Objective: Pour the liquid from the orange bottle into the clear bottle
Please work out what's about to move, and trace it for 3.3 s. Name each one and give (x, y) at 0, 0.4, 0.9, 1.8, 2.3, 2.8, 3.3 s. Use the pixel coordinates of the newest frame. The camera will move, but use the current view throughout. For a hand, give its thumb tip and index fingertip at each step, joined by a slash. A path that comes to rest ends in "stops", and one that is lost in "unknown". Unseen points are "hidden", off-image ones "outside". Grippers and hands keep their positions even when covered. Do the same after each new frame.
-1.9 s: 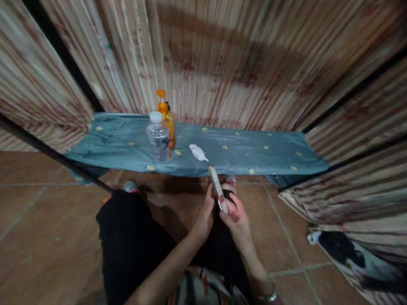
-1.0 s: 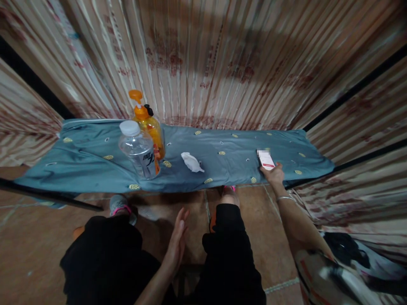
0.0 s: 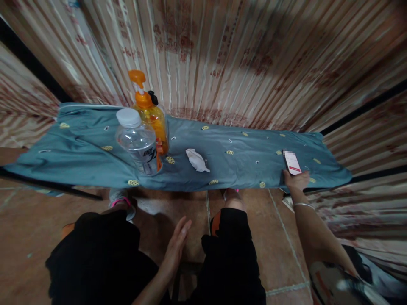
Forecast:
white tissue: (197, 160) (197, 160) (197, 160) (192, 156) (191, 155) (183, 159) (198, 166)
left hand: (183, 225)/(185, 217) (192, 240)/(193, 227) (187, 242)/(189, 226) (191, 185)/(186, 160) (190, 173)/(184, 154) (184, 162)/(176, 149) (185, 166)/(182, 153)
right hand: (282, 167)/(302, 165) (229, 234)/(232, 215) (229, 198)/(225, 189) (192, 167)/(195, 151) (192, 161)/(192, 158) (186, 153)/(190, 157) (210, 154)/(212, 150)

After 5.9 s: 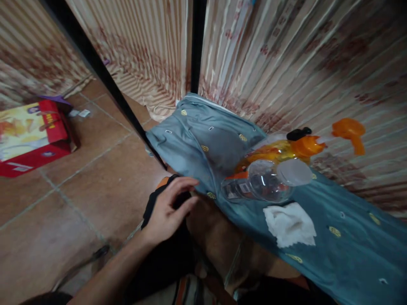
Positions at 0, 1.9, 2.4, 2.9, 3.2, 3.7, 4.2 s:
white bottle cap: (294, 173) (294, 173) (294, 173) (294, 173) (294, 173) (288, 169) (331, 204)

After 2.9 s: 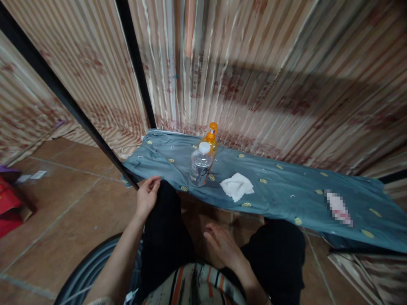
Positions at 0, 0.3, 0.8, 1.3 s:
right hand: (206, 233)/(202, 230) (207, 230)/(202, 226) (220, 193)/(214, 189) (212, 159)/(209, 154)

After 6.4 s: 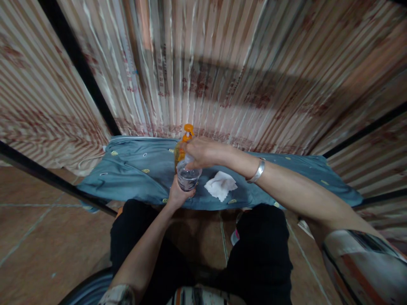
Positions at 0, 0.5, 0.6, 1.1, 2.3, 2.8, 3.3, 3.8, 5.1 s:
white tissue: (221, 186) (221, 186) (221, 186) (221, 186) (221, 184) (222, 177) (225, 175) (221, 172) (221, 172)
clear plastic bottle: (189, 174) (189, 173) (188, 172) (187, 172) (186, 174) (187, 174) (187, 174) (188, 173) (184, 165)
white bottle cap: (189, 158) (199, 152) (211, 157) (256, 184) (261, 182) stops
orange bottle: (181, 152) (181, 152) (181, 152) (181, 152) (181, 152) (181, 152) (181, 152) (181, 152) (222, 169)
orange pump dispenser top: (188, 133) (188, 133) (188, 133) (188, 133) (188, 133) (188, 133) (188, 133) (188, 133) (241, 149)
right hand: (188, 165)/(183, 154) (199, 158)/(196, 152) (208, 165)/(205, 155) (252, 185)/(252, 185) (224, 175)/(222, 174) (220, 187)/(223, 178) (213, 179)/(213, 170) (199, 161)/(199, 151) (225, 171)/(232, 161)

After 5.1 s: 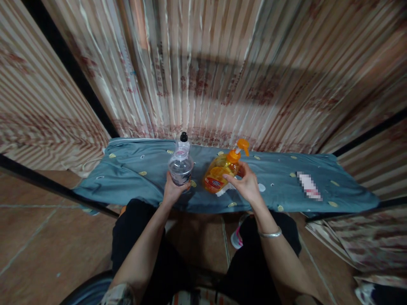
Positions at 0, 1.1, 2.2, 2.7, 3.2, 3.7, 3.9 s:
orange bottle: (220, 172) (220, 198) (219, 204) stops
orange pump dispenser top: (238, 151) (240, 175) (235, 173) (237, 171) (236, 168) stops
left hand: (190, 185)/(173, 168) (222, 215)/(219, 194) (221, 216)/(219, 195) (223, 213)/(221, 194) stops
right hand: (222, 174)/(230, 163) (222, 184)/(225, 180) (224, 181)/(230, 175) (227, 178)/(234, 176) (230, 175)/(230, 173) (231, 176)/(229, 174) (227, 178)/(232, 174)

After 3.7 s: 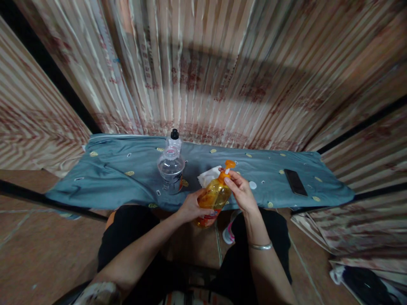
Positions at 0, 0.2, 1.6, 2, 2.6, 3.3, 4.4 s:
orange pump dispenser top: (228, 170) (227, 170) (226, 170) (224, 169) (260, 141) (265, 136) (240, 170)
right hand: (224, 176)/(222, 174) (220, 179)/(225, 173) (217, 178)/(222, 175) (218, 178)/(220, 175) (253, 150)/(255, 143) (253, 140)/(260, 133) (219, 212)/(220, 198)

